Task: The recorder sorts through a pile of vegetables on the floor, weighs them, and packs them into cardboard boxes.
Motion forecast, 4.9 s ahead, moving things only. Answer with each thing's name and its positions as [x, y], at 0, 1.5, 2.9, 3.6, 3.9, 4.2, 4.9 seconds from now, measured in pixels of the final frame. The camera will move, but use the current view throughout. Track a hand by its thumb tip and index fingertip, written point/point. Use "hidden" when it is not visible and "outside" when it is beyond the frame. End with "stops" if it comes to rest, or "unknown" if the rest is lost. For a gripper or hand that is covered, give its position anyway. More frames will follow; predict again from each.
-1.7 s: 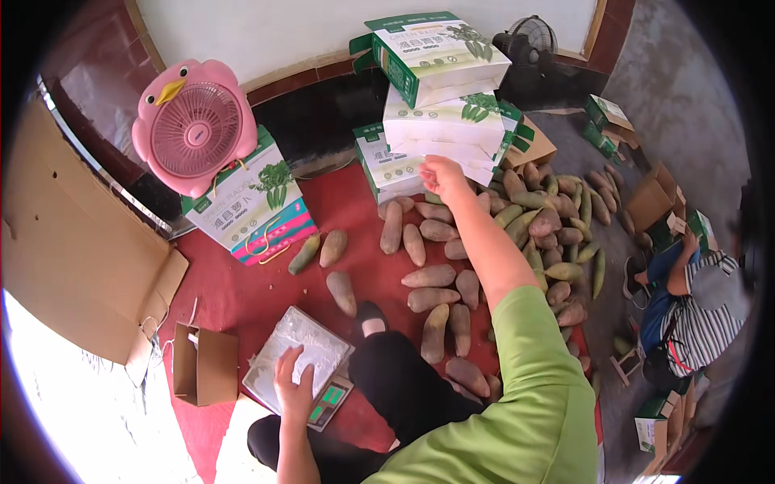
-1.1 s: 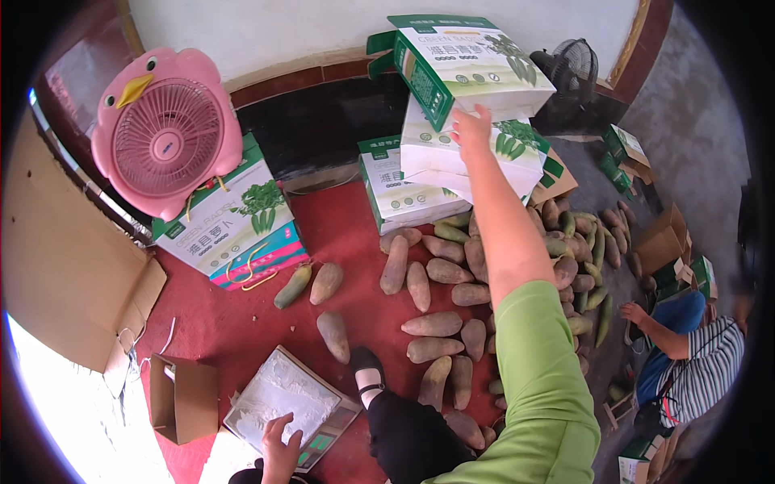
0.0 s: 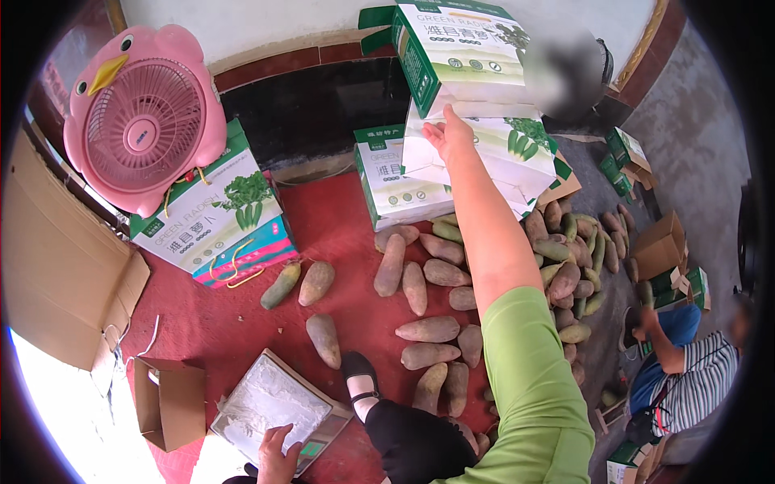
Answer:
green and white cardboard box: [466, 58] [469, 68] [487, 88] [475, 82] [463, 94] [497, 93] hidden
left hand: [299, 447]/[292, 428] [303, 446]/[301, 425] [310, 452]/[304, 433] [299, 449]/[297, 429] [297, 460]/[297, 438] [297, 466]/[290, 449] outside
right hand: [445, 103]/[444, 117] [461, 108]/[476, 95] [546, 144]/[540, 131] [399, 81]/[407, 66] [404, 73]/[411, 67] [475, 5]/outside unknown

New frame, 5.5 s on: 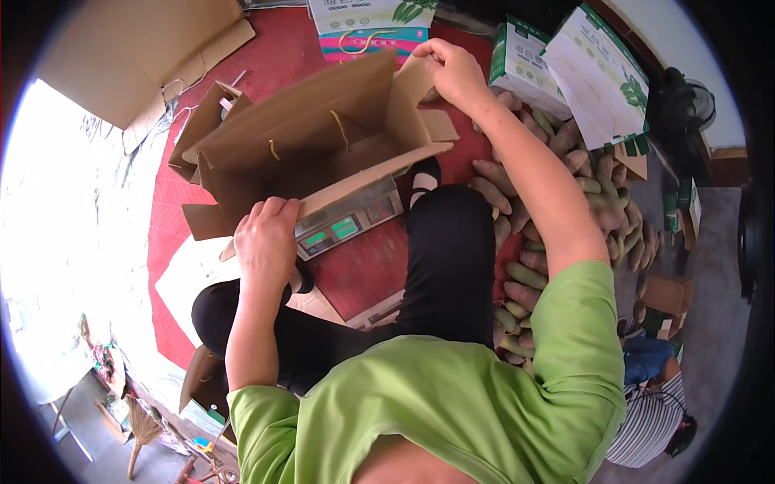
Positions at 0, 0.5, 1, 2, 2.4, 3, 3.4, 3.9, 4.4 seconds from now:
green and white cardboard box: [317, 145] [327, 150] [338, 152] [337, 149] [330, 146] [309, 151] [302, 144] [307, 169] [331, 158]
plump brownish radish: hidden hidden hidden [490, 332] [502, 319] [436, 79] [294, 187] hidden hidden
left hand: [290, 217]/[295, 205] [279, 219]/[285, 204] [282, 210]/[283, 191] [281, 209]/[286, 199] [294, 217]/[302, 202] [288, 227]/[297, 210] [295, 225]/[301, 211] [275, 222]/[286, 207] [277, 215]/[282, 203]
right hand: [428, 66]/[417, 57] [491, 135]/[488, 124] [477, 285]/[475, 281] [482, 337]/[503, 329] [498, 322]/[519, 306] [457, 109]/[450, 35] [314, 196]/[290, 177] [264, 164]/[248, 135] [495, 267]/[496, 261]

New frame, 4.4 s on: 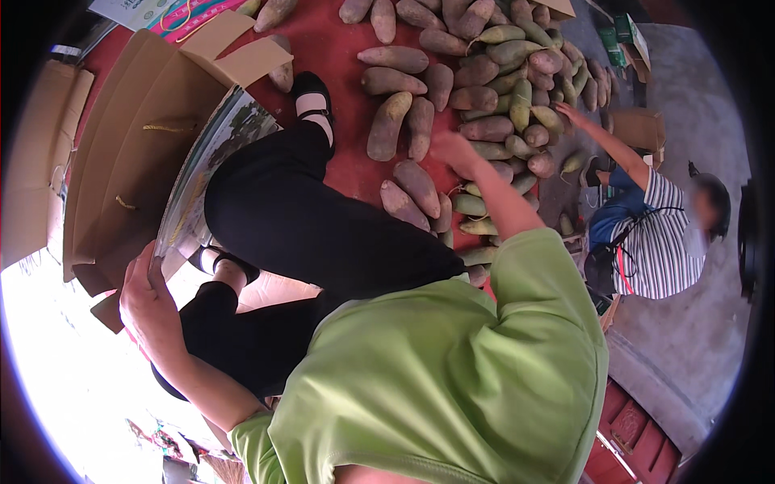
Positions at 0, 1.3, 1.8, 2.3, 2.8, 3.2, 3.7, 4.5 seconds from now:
green and white cardboard box: [163, 163] [142, 186] [136, 218] [135, 214] [138, 221] [140, 214] [149, 178] [165, 171]
slender brown radish: [420, 127] [420, 127] [391, 85] outside [177, 178] [191, 183] hidden hidden
left hand: [149, 261]/[149, 244] [169, 273]/[160, 245] [182, 260]/[176, 251] [189, 261]/[178, 246] [199, 271]/[186, 263] [188, 271]/[172, 252] [160, 280]/[156, 249] [151, 269]/[151, 250]
right hand: [429, 154]/[428, 147] [425, 142]/[435, 134] [442, 128]/[437, 132] [404, 20]/outside [173, 196]/[184, 172] [179, 189]/[176, 169] outside [410, 198]/[422, 166]

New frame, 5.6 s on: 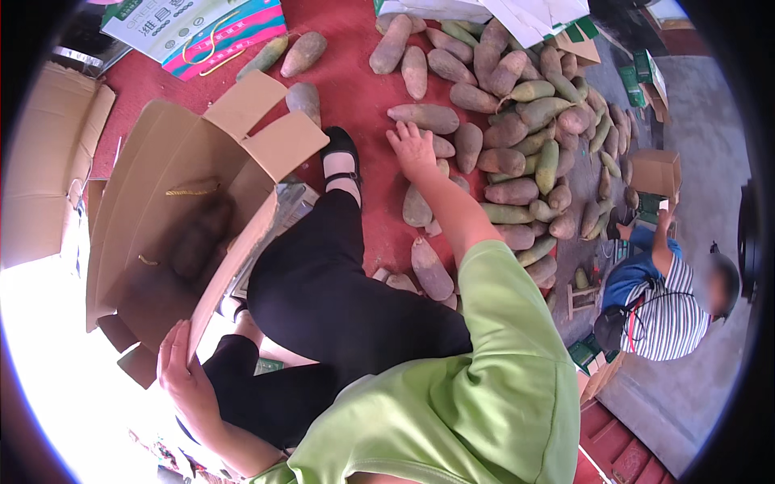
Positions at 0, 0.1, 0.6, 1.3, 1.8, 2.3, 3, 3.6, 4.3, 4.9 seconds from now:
green and white cardboard box: [194, 230] [195, 229] [185, 237] [177, 238] [168, 250] [185, 242] [180, 214] [175, 218] stops
tapered brown radish: [434, 146] [432, 145] [434, 142] [248, 96] [216, 239] hidden hidden hidden hidden hidden
pale purple radish: [431, 269] [431, 269] [431, 269] [431, 269] [431, 269] [431, 269] [431, 269] [430, 268] [420, 250] [420, 250]
left hand: [185, 344]/[183, 325] [186, 345]/[183, 323] [189, 359]/[186, 326] [190, 338]/[188, 319] [191, 341]/[189, 320] [183, 339]/[183, 319] [164, 331]/[158, 320] [163, 333]/[157, 326] [160, 340]/[156, 331] [160, 340]/[156, 331]
right hand: [402, 146]/[393, 132] [403, 149]/[397, 138] [423, 152]/[413, 135] [281, 153]/outside [219, 242]/[206, 211] [197, 189]/[178, 166] [466, 305]/[466, 304] [417, 283]/[432, 256] [399, 300]/[403, 276] [410, 292]/[414, 268]

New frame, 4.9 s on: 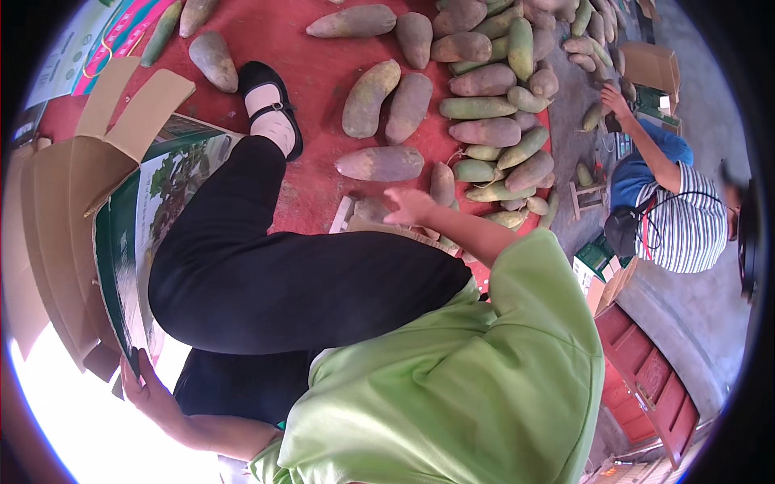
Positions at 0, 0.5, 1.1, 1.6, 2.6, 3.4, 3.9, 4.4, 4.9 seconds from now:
green and white cardboard box: [109, 236] [115, 232] [106, 259] [97, 293] [120, 232] [105, 258] [99, 297] [103, 310] [105, 274]
thick greenish-brown radish: [372, 211] [392, 198] [376, 29] [91, 233] hidden [148, 202] stops
short brown radish: [442, 184] [442, 184] [442, 184] [442, 184] [442, 184] [445, 177] [363, 64] [53, 330] hidden
left hand: [136, 354]/[132, 345] [139, 352]/[132, 344] [154, 355]/[141, 329] [154, 352]/[140, 329] [143, 344]/[135, 327] [154, 361]/[139, 326] [179, 377]/[147, 352] [172, 367]/[152, 350] [154, 358]/[139, 340]
right hand: [388, 215]/[388, 187] [391, 211]/[397, 173] [398, 42]/outside [104, 272]/[56, 231] [445, 158]/[454, 148] [441, 188]/[458, 173] [394, 84]/[402, 42] [91, 280]/[41, 255] [81, 154]/[79, 122]

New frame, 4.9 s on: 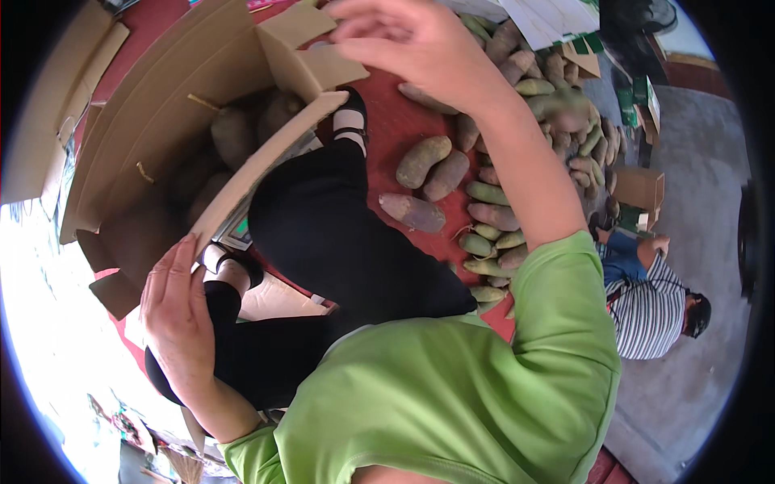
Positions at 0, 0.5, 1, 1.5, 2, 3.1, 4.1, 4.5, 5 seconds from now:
green and white cardboard box: [200, 151] [218, 143] [207, 140] [203, 139] [200, 150] [201, 149] [222, 124] [202, 144] [172, 165]
green radish: [524, 234] [524, 234] [524, 234] [524, 234] [524, 234] [524, 234] [524, 234] [516, 236] [472, 154]
left hand: [190, 267]/[186, 239] [167, 251]/[167, 221] [156, 247]/[151, 218] [163, 249]/[156, 219] [196, 256]/[192, 227] [158, 250]/[151, 236] [182, 235]/[180, 218] [201, 263]/[194, 232] [205, 266]/[195, 233]
right hand: [351, 45]/[340, 24] [471, 223]/[472, 223] [473, 252]/[484, 246] [480, 238]/[481, 242] [492, 249]/[492, 250] [489, 241]/[489, 245] [510, 259]/[510, 260] [522, 232]/[519, 233] [527, 152]/[518, 144]

